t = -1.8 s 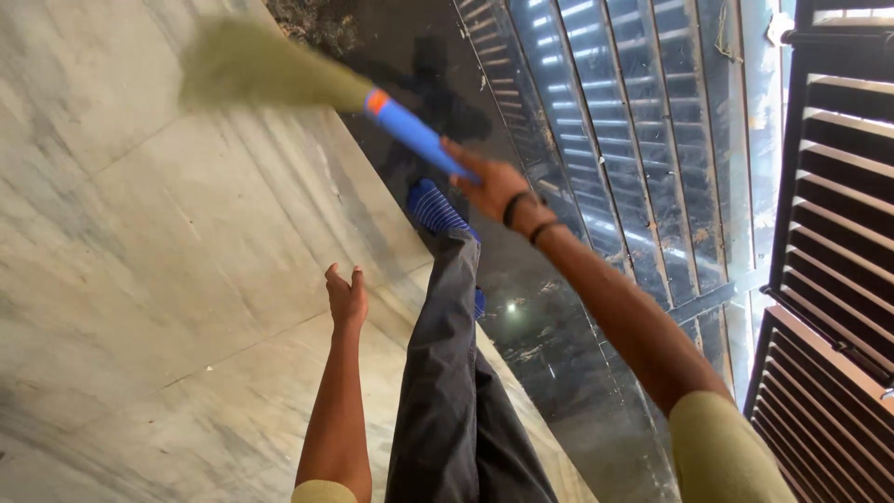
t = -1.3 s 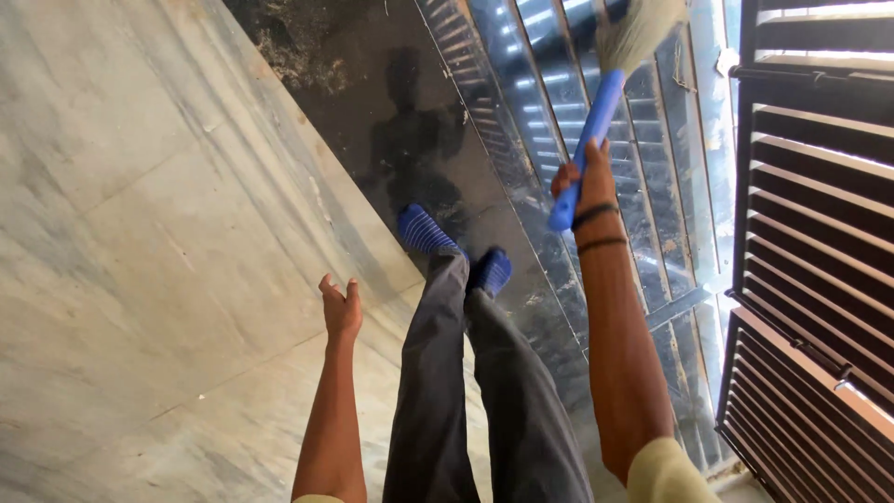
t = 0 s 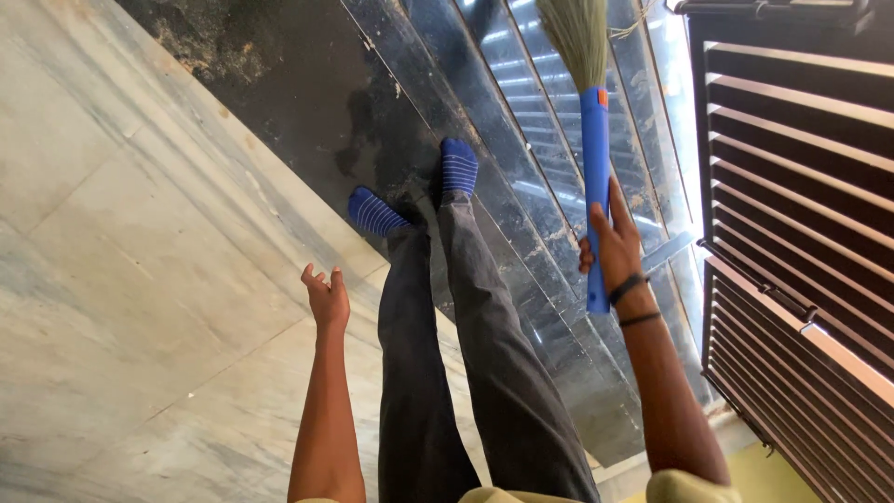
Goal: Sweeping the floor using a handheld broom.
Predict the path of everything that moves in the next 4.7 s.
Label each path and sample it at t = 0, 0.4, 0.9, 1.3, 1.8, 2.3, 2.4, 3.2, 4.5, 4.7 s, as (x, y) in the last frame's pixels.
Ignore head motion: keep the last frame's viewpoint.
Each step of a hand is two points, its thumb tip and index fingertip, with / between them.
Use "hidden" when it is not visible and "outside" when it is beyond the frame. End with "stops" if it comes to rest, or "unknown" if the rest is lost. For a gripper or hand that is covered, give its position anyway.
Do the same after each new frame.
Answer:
grass broom with blue handle: (594, 98) (635, 129) outside outside outside outside outside (433, 15) (600, 74) (601, 3)
left hand: (337, 271)/(308, 266) (349, 263)/(320, 257) (348, 263)/(319, 258) (344, 264)/(316, 260) (349, 264)/(321, 261) (346, 252)/(318, 249) (347, 250)/(318, 248) (358, 259)/(332, 256) (369, 256)/(342, 253) (373, 261)/(348, 258)
right hand: (593, 209)/(612, 177) (618, 210)/(630, 193) (550, 60)/(566, 34) (538, 102)/(551, 68) (590, 62)/(604, 29) (591, 30)/(599, 20) outside (498, 134)/(502, 92) (594, 167)/(599, 150) (579, 70)/(581, 65)

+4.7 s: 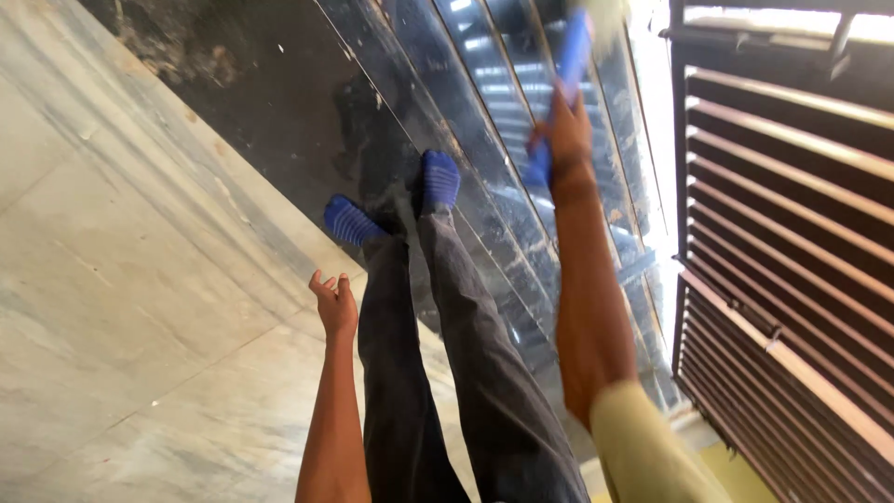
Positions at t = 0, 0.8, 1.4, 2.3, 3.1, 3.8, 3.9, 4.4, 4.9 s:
grass broom with blue handle: (580, 24) (474, 169) (460, 38) (322, 82) (205, 300) (360, 217) (309, 252) (347, 198) (227, 93)
left hand: (345, 274)/(318, 269) (349, 267)/(323, 261) (342, 245)/(315, 240) (188, 336)/(162, 338) (206, 316)/(186, 312) (240, 302)/(216, 298) (251, 297)/(231, 292) (230, 261)/(197, 265) (98, 235)/(57, 233)
right hand: (556, 91)/(559, 84) (507, 283)/(522, 237) (458, 126)/(473, 104) (369, 218)/(403, 175) (280, 319)/(255, 287) (390, 295)/(403, 266) (360, 319)/(366, 278) (440, 314)/(437, 255) (327, 163)/(300, 107)

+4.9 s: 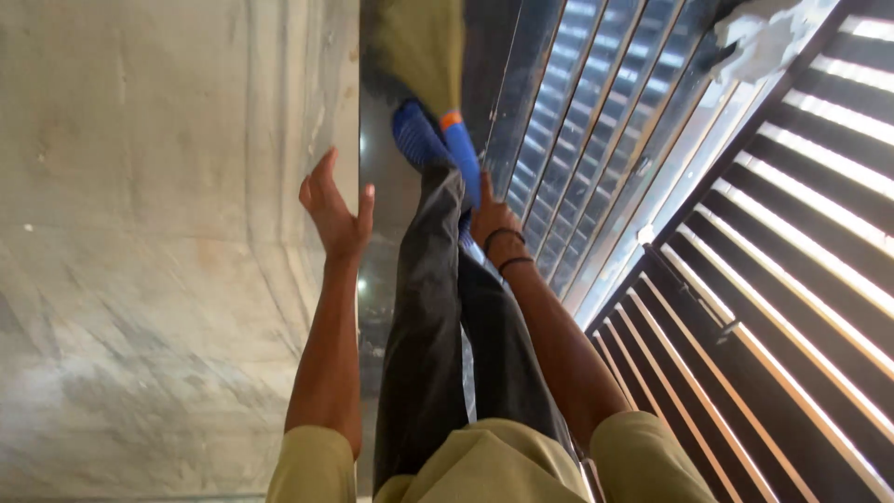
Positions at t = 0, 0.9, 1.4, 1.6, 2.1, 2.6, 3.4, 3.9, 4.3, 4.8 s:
grass broom with blue handle: (451, 122) (811, 15) (837, 1) outside outside outside outside hidden hidden hidden
left hand: (361, 177)/(321, 146) (531, 83)/(504, 19) (641, 31)/outside outside outside outside outside unknown
right hand: (475, 211)/(489, 169) (770, 107)/(794, 89) (859, 136)/(875, 93) outside outside outside outside outside outside outside

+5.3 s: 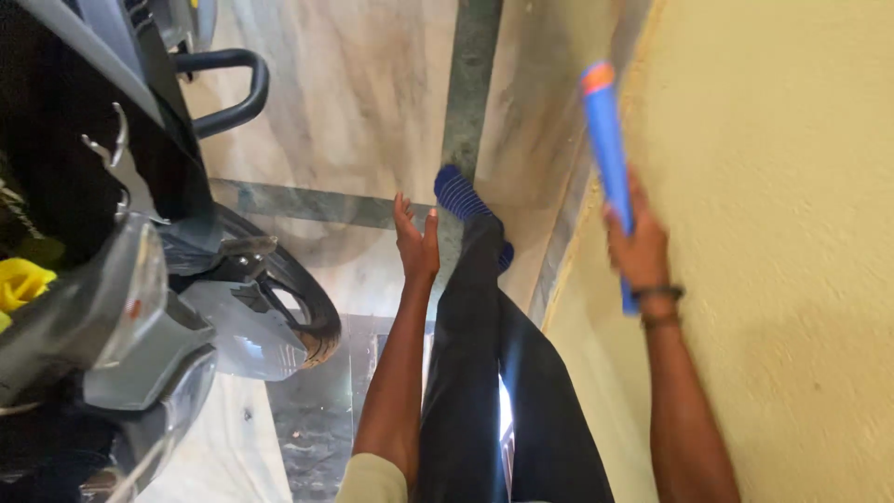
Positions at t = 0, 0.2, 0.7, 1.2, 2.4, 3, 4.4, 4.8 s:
grass broom with blue handle: (598, 78) outside (426, 192) (485, 61) (303, 41) (295, 93) outside outside
left hand: (432, 213)/(397, 195) (422, 204)/(388, 186) (406, 217)/(377, 203) (403, 236)/(368, 225) (356, 117)/(320, 102) (364, 135)/(328, 119) outside (342, 32)/(332, 49)
right hand: (608, 208)/(633, 166) (598, 41)/(617, 10) (510, 239)/(491, 204) (509, 152)/(522, 120) (325, 95)/(328, 58) (360, 146)/(348, 117) outside unknown

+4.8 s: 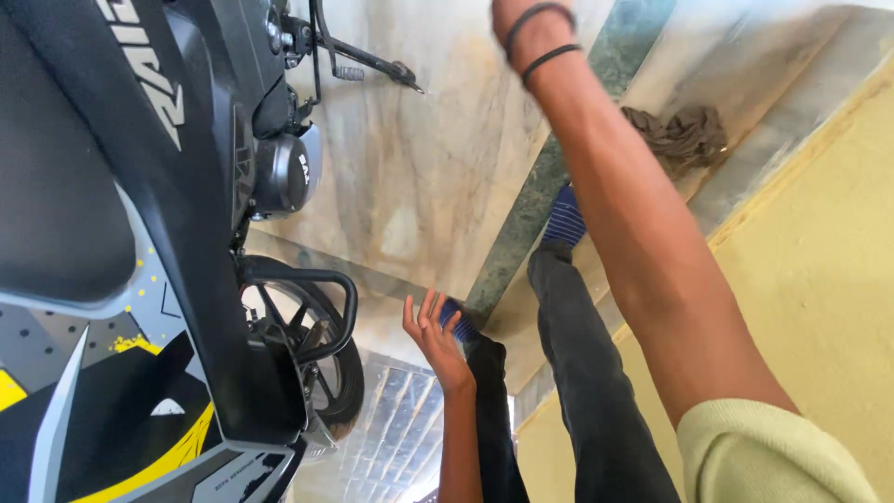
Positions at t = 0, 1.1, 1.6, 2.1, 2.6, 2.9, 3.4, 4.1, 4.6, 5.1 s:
grass broom with blue handle: (528, 160) (435, 294) (425, 221) (352, 261) (374, 177) (326, 157) (355, 357) (374, 367) (413, 444) (351, 423)
left hand: (422, 316)/(411, 294) (402, 393)/(396, 365) (388, 404)/(385, 379) (372, 385)/(380, 362) (359, 393)/(375, 370) (350, 393)/(370, 372) (365, 444)/(377, 422) (373, 469)/(386, 456) (350, 497)/(360, 488) (312, 492)/(318, 485)

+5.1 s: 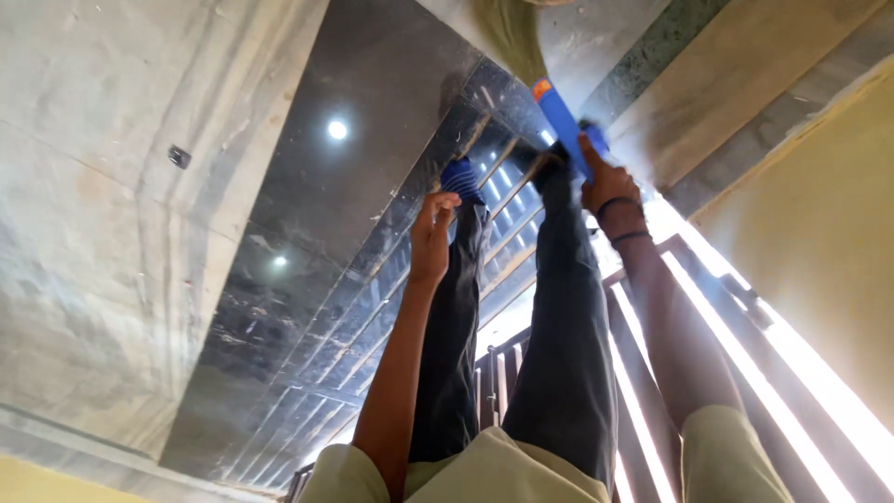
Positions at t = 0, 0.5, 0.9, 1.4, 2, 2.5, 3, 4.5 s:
grass broom with blue handle: (542, 91) (632, 229) (567, 171) (606, 245) (423, 191) (550, 269) (466, 144) (413, 98)
left hand: (449, 205)/(456, 200) (458, 260)/(456, 241) (468, 289)/(438, 269) (464, 296)/(439, 273) (430, 300)/(412, 283) (403, 295)/(391, 283) (397, 287)/(389, 275) (372, 273)/(374, 262)
right hand: (591, 191)/(587, 137) (632, 335)/(655, 296) (571, 253)/(588, 215) (586, 353)/(616, 314) (471, 280)/(471, 227) (504, 403)/(544, 357) (436, 255)/(454, 230) (461, 207)/(466, 154)

